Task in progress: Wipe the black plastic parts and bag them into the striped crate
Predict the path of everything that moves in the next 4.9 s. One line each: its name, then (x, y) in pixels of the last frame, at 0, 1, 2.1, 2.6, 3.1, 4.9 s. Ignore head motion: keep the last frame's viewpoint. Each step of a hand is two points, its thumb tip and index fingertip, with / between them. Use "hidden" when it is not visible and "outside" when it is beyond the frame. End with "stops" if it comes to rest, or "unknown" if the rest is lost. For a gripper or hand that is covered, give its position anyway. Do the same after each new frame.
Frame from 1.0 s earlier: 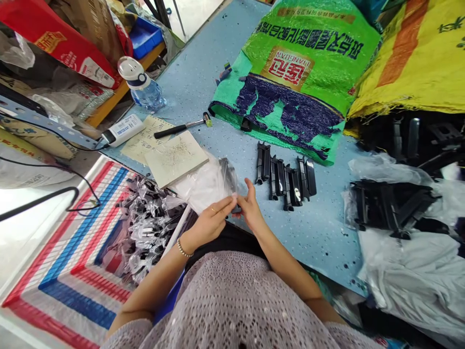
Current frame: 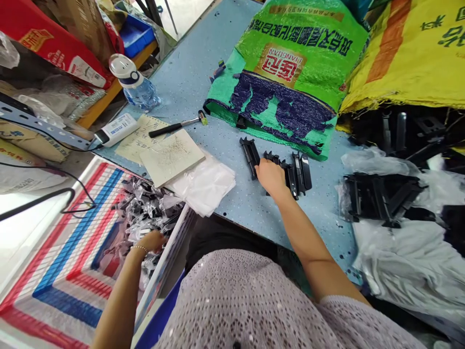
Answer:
black plastic part: (250, 157) (231, 183) hidden hidden hidden hidden
black plastic part: (272, 159) (272, 159) (272, 170) (262, 174) (222, 171) hidden
left hand: (180, 222)/(176, 225) (193, 185)/(204, 178) unknown
right hand: (258, 168)/(261, 166) (238, 196)/(231, 200) (273, 182)/(270, 174) (271, 183)/(271, 173) (227, 188)/(225, 184) (287, 193)/(290, 188)

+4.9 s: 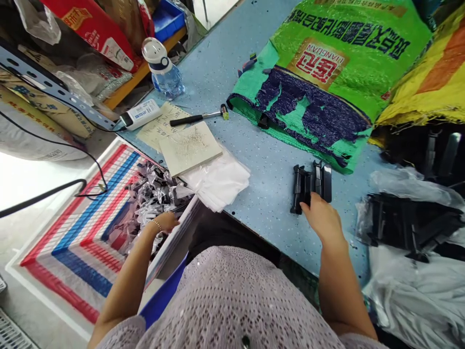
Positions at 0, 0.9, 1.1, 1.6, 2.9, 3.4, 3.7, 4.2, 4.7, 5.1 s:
black plastic part: (301, 188) (250, 170) (252, 193) (237, 199) (223, 216) (97, 270) hidden hidden hidden hidden
black plastic part: (323, 181) (323, 181) (323, 181) (323, 181) (323, 181) (323, 181) (323, 181) (321, 184) (307, 188) (248, 190)
clear plastic bag: (222, 181) (221, 185) (222, 186) (217, 181) (223, 191) (137, 255) hidden hidden hidden hidden
right hand: (302, 202)/(306, 197) (246, 188)/(242, 184) (253, 206)/(243, 208) (238, 203)/(232, 201) (241, 201)/(237, 196) (225, 215)/(219, 213) (238, 203)/(235, 201) (329, 190)/(337, 188) (320, 181)/(316, 181) (259, 202)/(255, 188)

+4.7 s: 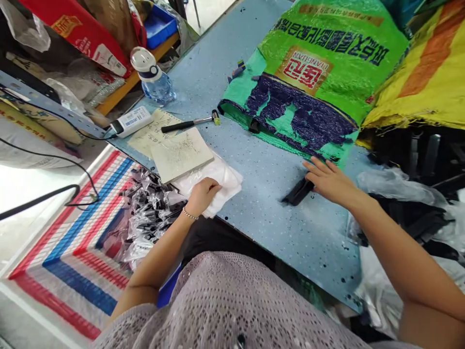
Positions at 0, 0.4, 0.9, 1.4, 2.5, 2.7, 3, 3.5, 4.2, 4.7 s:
black plastic part: (299, 191) (240, 196) (229, 197) (227, 185) hidden hidden hidden hidden hidden hidden
green woven sack: (309, 74) (309, 74) (309, 74) (309, 74) (309, 74) (309, 74) (309, 74) (313, 77) (314, 79) (349, 55)
left hand: (219, 188)/(217, 190) (210, 184)/(207, 184) (210, 196)/(221, 175) (226, 216)/(243, 202) unknown
right hand: (311, 184)/(307, 183) (251, 207)/(247, 193) (236, 201)/(236, 198) (235, 199)/(229, 192) (230, 210)/(229, 208) (235, 208)/(233, 206) (282, 173)/(280, 166) (376, 33)/(391, 16) (376, 24)/(372, 20) (290, 145)/(286, 146)

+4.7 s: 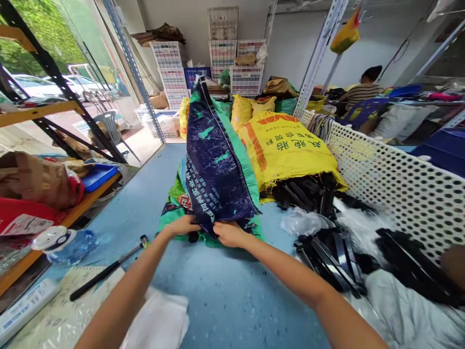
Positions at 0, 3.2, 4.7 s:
green woven sack: (217, 174) hidden outside

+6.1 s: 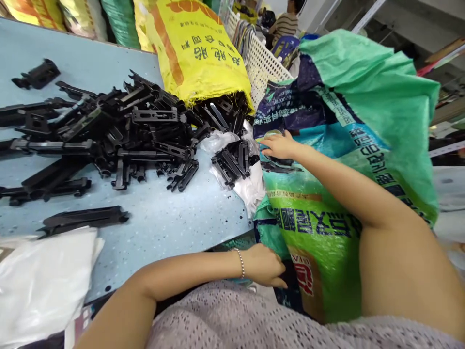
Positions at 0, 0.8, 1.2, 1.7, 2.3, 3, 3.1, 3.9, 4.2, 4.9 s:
green woven sack: (341, 179) (318, 171) (248, 192) stops
black plastic part: hidden hidden hidden (161, 177) (123, 230) (148, 248) stops
black plastic part: (84, 220) (84, 220) (84, 220) (84, 220) (84, 220) (99, 211) (101, 230) (131, 223) (144, 238) (132, 249)
left hand: (288, 290)/(276, 274) (266, 280)/(278, 259) (237, 261)/(247, 245) (130, 192)/(146, 184) (112, 210)/(122, 207) (94, 225)/(102, 216) (82, 223)/(100, 217) (140, 226)/(135, 213) (148, 232)/(136, 216) (127, 230)/(121, 213)
right hand: (261, 152)/(257, 142) (166, 159)/(162, 153) (191, 143)/(186, 138) (170, 181)/(158, 182) (126, 203)/(139, 215) (115, 221)/(110, 209) (114, 245)/(107, 231) (167, 192)/(176, 195) (196, 178)/(197, 187) (189, 176)/(194, 182)

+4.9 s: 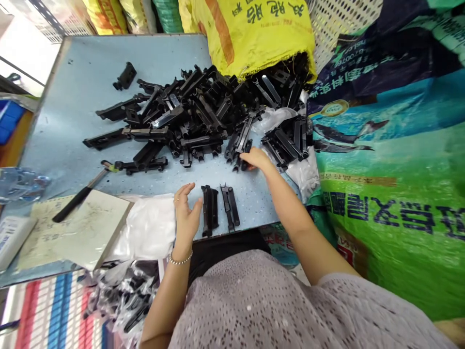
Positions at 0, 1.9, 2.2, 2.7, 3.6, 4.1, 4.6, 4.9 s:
black plastic part: (245, 155) (232, 210) hidden hidden hidden hidden hidden hidden
black plastic part: hidden (222, 175) (192, 206) (183, 218) (198, 207) hidden hidden hidden
black plastic part: hidden (249, 135) (249, 135) (249, 135) (259, 130) (196, 186) (178, 208) (182, 215)
left hand: (200, 198)/(194, 185) (199, 193)/(199, 184) (194, 200)/(198, 201) (177, 203)/(188, 203) (204, 207)/(186, 193) (199, 183)/(203, 180) (181, 195)/(190, 198) (188, 206)/(191, 208)
right hand: (240, 157)/(245, 163) (226, 192)/(226, 174) (195, 183)/(202, 189) (186, 197)/(200, 199) (246, 142)/(250, 134) (215, 213)/(207, 200) (192, 222)/(201, 219) (230, 203)/(232, 190)

